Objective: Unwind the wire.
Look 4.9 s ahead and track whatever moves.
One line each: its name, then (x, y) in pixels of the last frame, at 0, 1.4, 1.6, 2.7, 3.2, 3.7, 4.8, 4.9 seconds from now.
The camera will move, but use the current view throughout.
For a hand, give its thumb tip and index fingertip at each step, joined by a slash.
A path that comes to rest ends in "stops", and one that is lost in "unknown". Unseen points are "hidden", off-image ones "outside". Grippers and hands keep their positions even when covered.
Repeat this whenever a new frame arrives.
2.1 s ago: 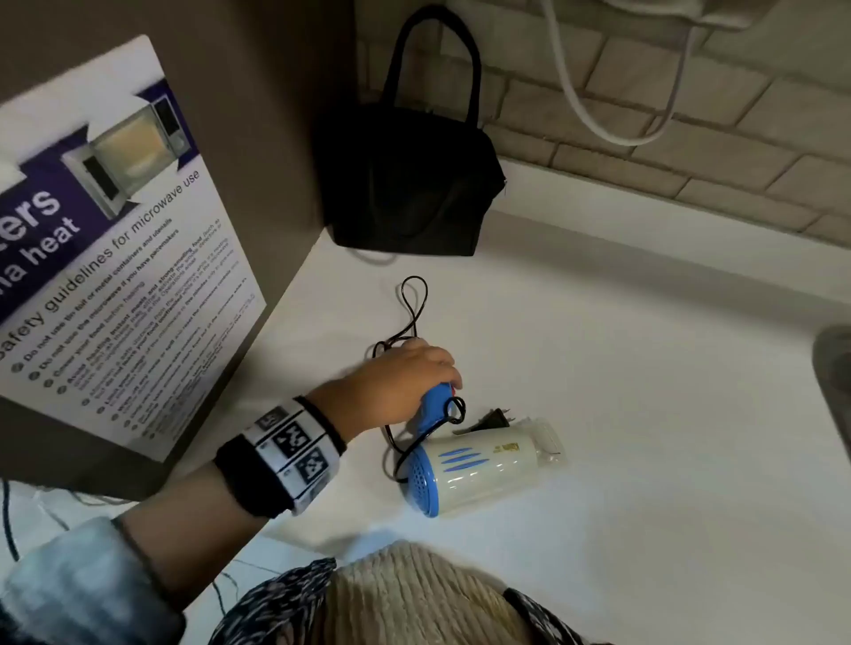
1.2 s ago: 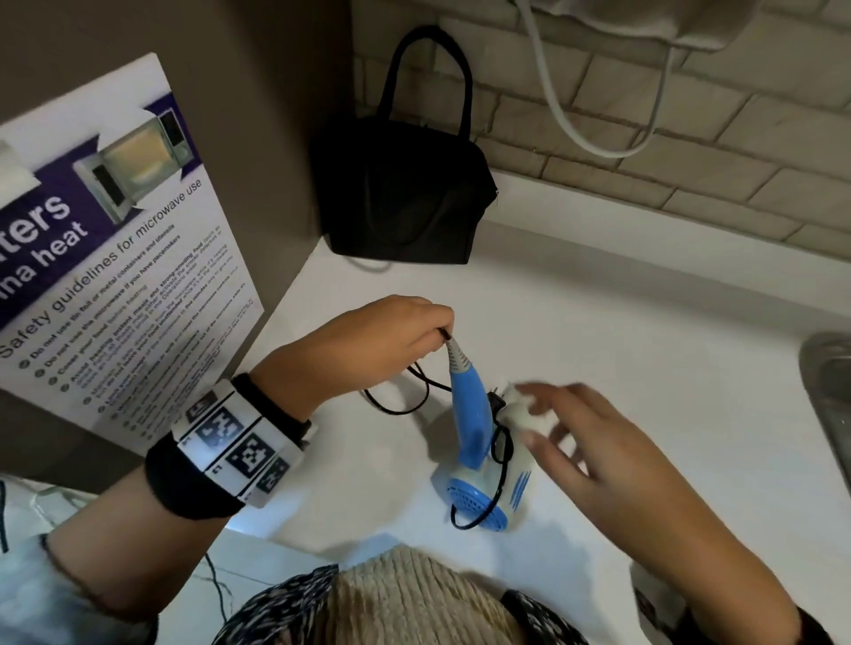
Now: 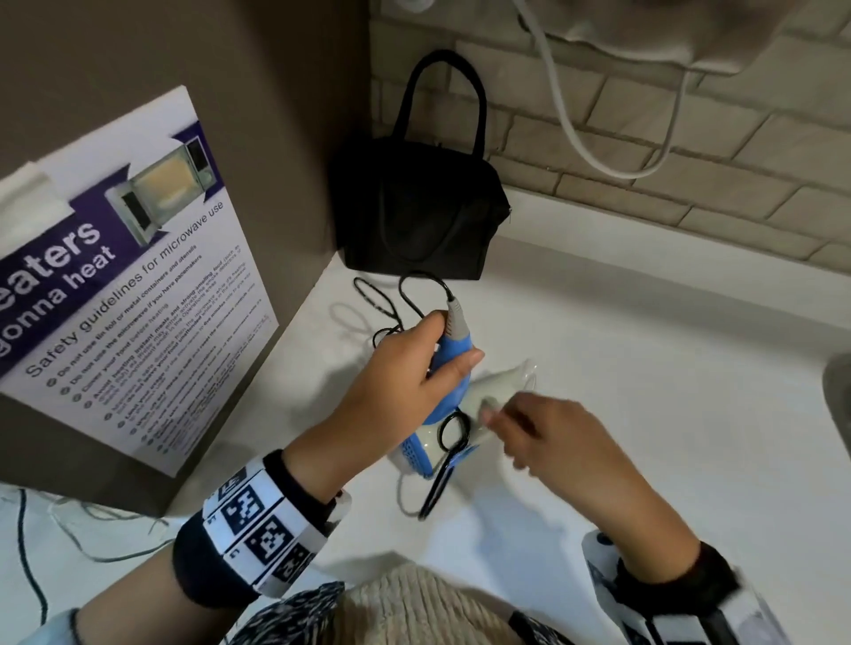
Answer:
white and blue hair dryer: (459, 406) (408, 456) (411, 455) (375, 443) (399, 456) (408, 462) (424, 457) (424, 457)
black power cord with plug: (399, 306) (478, 430) (470, 453) (449, 342) (468, 346) (462, 285) (418, 294) (414, 296)
left hand: (479, 350)/(448, 356) (419, 342)/(411, 391) (427, 313)/(433, 375) (254, 316)/(255, 359) (249, 332)/(255, 362) (298, 382)/(299, 368) (403, 242)/(422, 270) (373, 221)/(398, 247)
right hand: (481, 410)/(504, 439) (515, 415)/(523, 432) (487, 316)/(463, 306) (477, 340)/(480, 369) (493, 341)/(492, 364) (501, 295)/(487, 319) (428, 368)/(426, 334) (441, 333)/(424, 343)

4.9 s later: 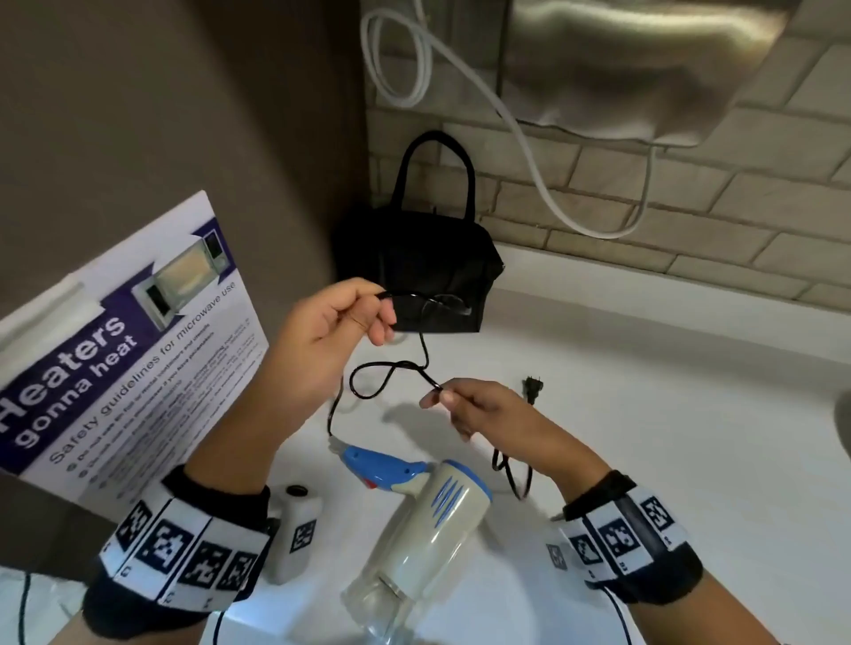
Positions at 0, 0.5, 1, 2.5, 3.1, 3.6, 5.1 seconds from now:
black power cord with plug: (412, 362) (472, 313) (453, 365) (405, 313) (420, 373) (426, 395) (426, 366)
left hand: (371, 298)/(395, 321) (320, 327)/(345, 333) (345, 318)/(365, 338) (333, 285)/(346, 323) (430, 409)/(409, 385) (334, 339)/(364, 351) (362, 393)/(354, 425)
right hand: (440, 394)/(425, 403) (545, 384)/(509, 375) (459, 439)/(431, 444) (445, 340)/(433, 355) (432, 377)/(418, 371) (472, 376)/(426, 404) (480, 372)/(464, 374)

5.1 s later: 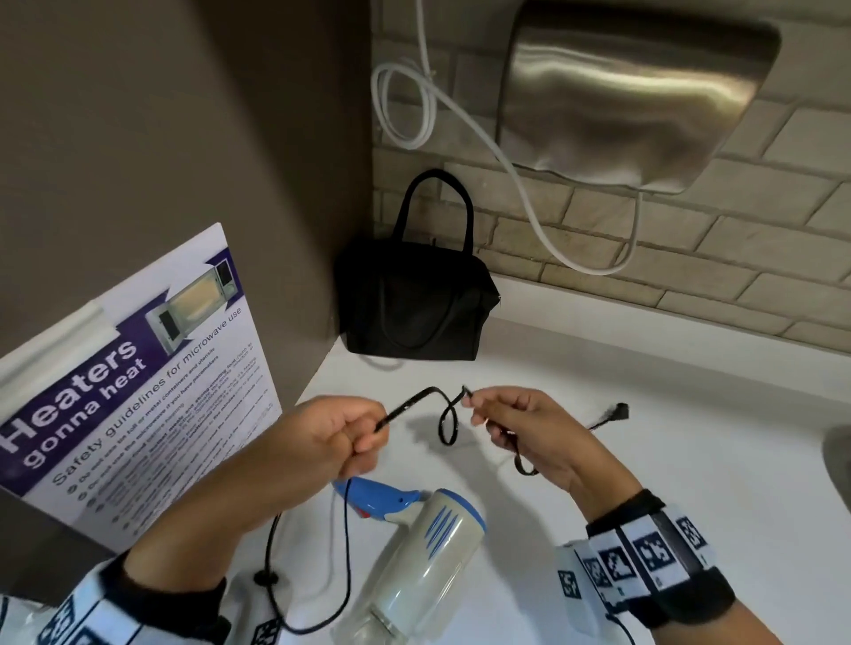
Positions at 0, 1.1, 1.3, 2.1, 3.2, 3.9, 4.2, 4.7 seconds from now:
black power cord with plug: (425, 395) (405, 360) (403, 369) (361, 342) (453, 416) (439, 428) (438, 418) (448, 411)
left hand: (362, 421)/(355, 452) (354, 344)/(355, 378) (389, 362)/(397, 397) (292, 377)/(305, 392) (430, 397)/(435, 401) (428, 408)/(423, 413) (420, 395)/(417, 427) (432, 389)/(462, 394)
right hand: (477, 402)/(461, 403) (507, 392)/(489, 384) (422, 372)/(397, 338) (511, 409)/(492, 416) (497, 422)/(478, 425) (501, 435)/(497, 450) (496, 426)/(487, 436) (480, 417)/(468, 426)

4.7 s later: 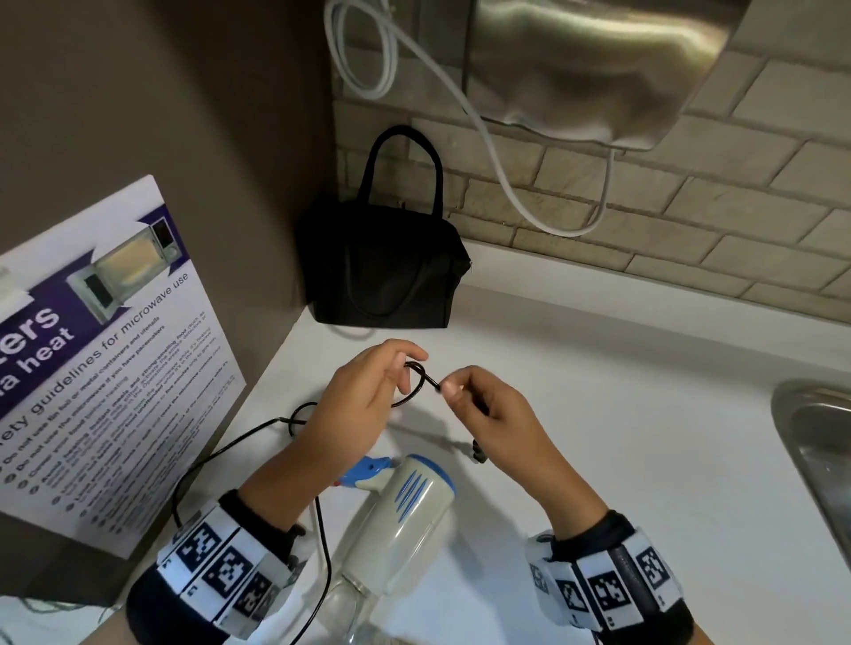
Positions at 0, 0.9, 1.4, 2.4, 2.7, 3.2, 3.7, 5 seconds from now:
black power cord with plug: (415, 376) (415, 394) (405, 407) (342, 473) (397, 328) (384, 341) (455, 316) (370, 375)
left hand: (398, 355)/(429, 359) (366, 341)/(387, 368) (367, 344)/(381, 377) (391, 334)/(397, 366) (371, 335)/(373, 366) (292, 341)/(303, 369) (302, 336)/(319, 344) (309, 393)/(325, 395)
right hand: (447, 382)/(435, 391) (454, 406)/(451, 413) (469, 414)/(468, 425) (459, 348)/(456, 298) (498, 338)/(487, 357) (617, 352)/(602, 371) (652, 393)/(631, 403) (514, 438)/(521, 427)

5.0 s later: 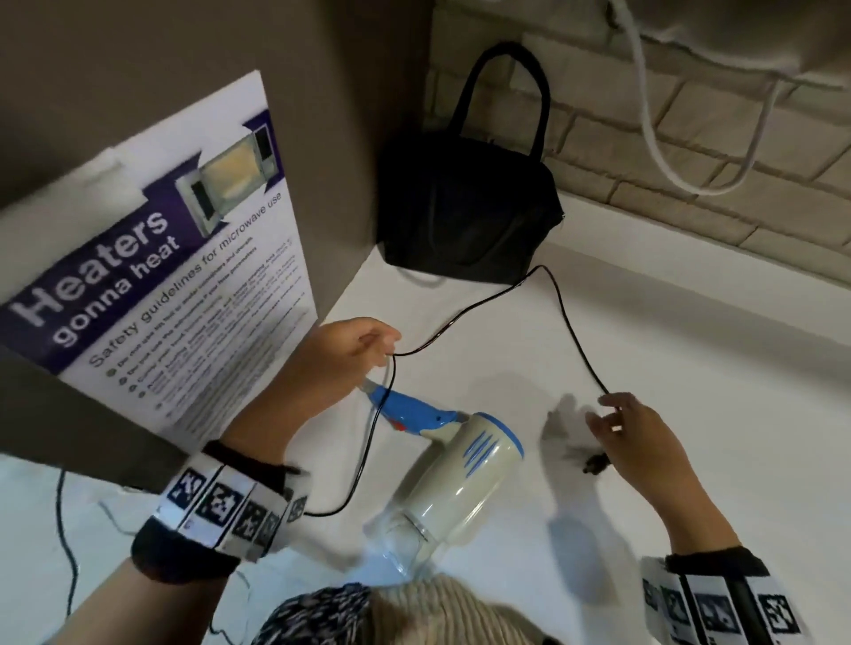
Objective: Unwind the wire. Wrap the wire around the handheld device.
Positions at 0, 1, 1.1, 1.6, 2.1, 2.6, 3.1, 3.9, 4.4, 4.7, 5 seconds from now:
white and blue hair dryer: (456, 472) (441, 473) (446, 460) (454, 467) (450, 501) (416, 518) (420, 471) (448, 390) (442, 388) (447, 395) (457, 394)
black power cord with plug: (445, 326) (376, 353) (389, 357) (386, 339) (390, 286) (466, 318) (466, 352) (471, 263) (479, 246) (511, 251) (501, 255)
left hand: (388, 336)/(401, 341) (406, 425)/(401, 455) (416, 432)/(405, 424) (457, 387)/(436, 323) (524, 363)/(529, 394) (480, 335)/(528, 311) (489, 279)/(541, 243) (513, 201)/(567, 160) (504, 188)/(550, 180) (539, 198)/(576, 234) (535, 212)/(603, 228)
right hand: (590, 412)/(595, 402) (411, 408)/(393, 362) (417, 396)/(408, 346) (437, 357)/(430, 331) (477, 277)/(483, 270) (494, 281)/(493, 343) (496, 319)/(488, 356) (470, 348)/(442, 304) (565, 247)/(555, 261) (571, 139)/(572, 147) (511, 169)/(508, 185)

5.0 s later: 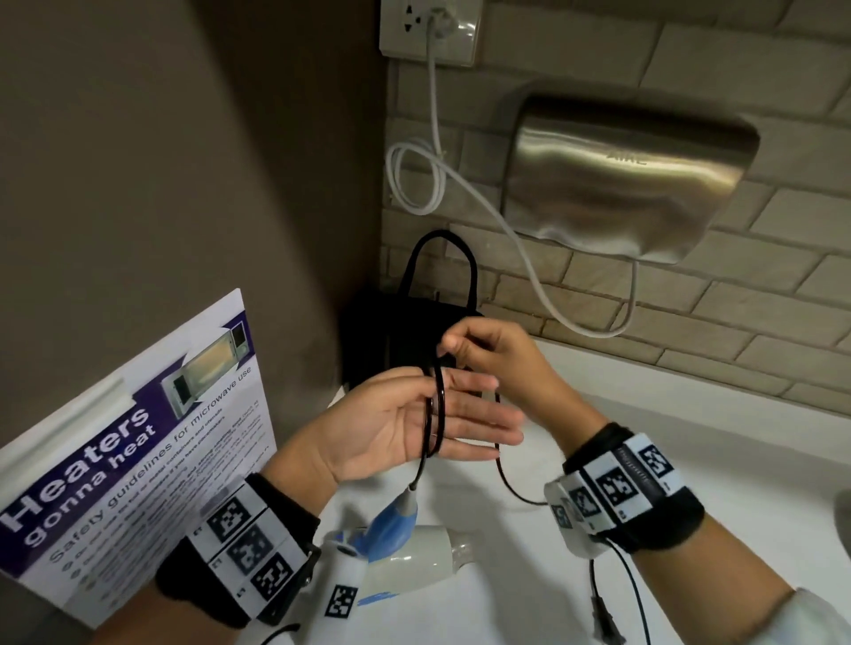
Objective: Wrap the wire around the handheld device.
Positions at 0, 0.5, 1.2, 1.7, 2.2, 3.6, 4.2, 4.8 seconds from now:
white and blue hair dryer: (399, 552) (396, 541) (397, 550) (400, 547) (394, 541) (386, 563) stops
black power cord with plug: (435, 412) (412, 405) (430, 405) (424, 421) (401, 392) (403, 398) (435, 428) (424, 437)
left hand: (453, 380)/(505, 391) (432, 365)/(443, 329) (444, 361)/(470, 381) (457, 392)/(497, 397) (414, 365)/(431, 324) (414, 359)/(440, 341) (456, 378)/(492, 397) (441, 386)/(485, 405)
right hand: (438, 340)/(437, 352) (427, 434)/(430, 458) (455, 381)/(447, 378) (441, 349)/(417, 358) (430, 475)/(418, 481) (417, 476)/(404, 480) (469, 376)/(459, 383) (432, 440)/(415, 429)

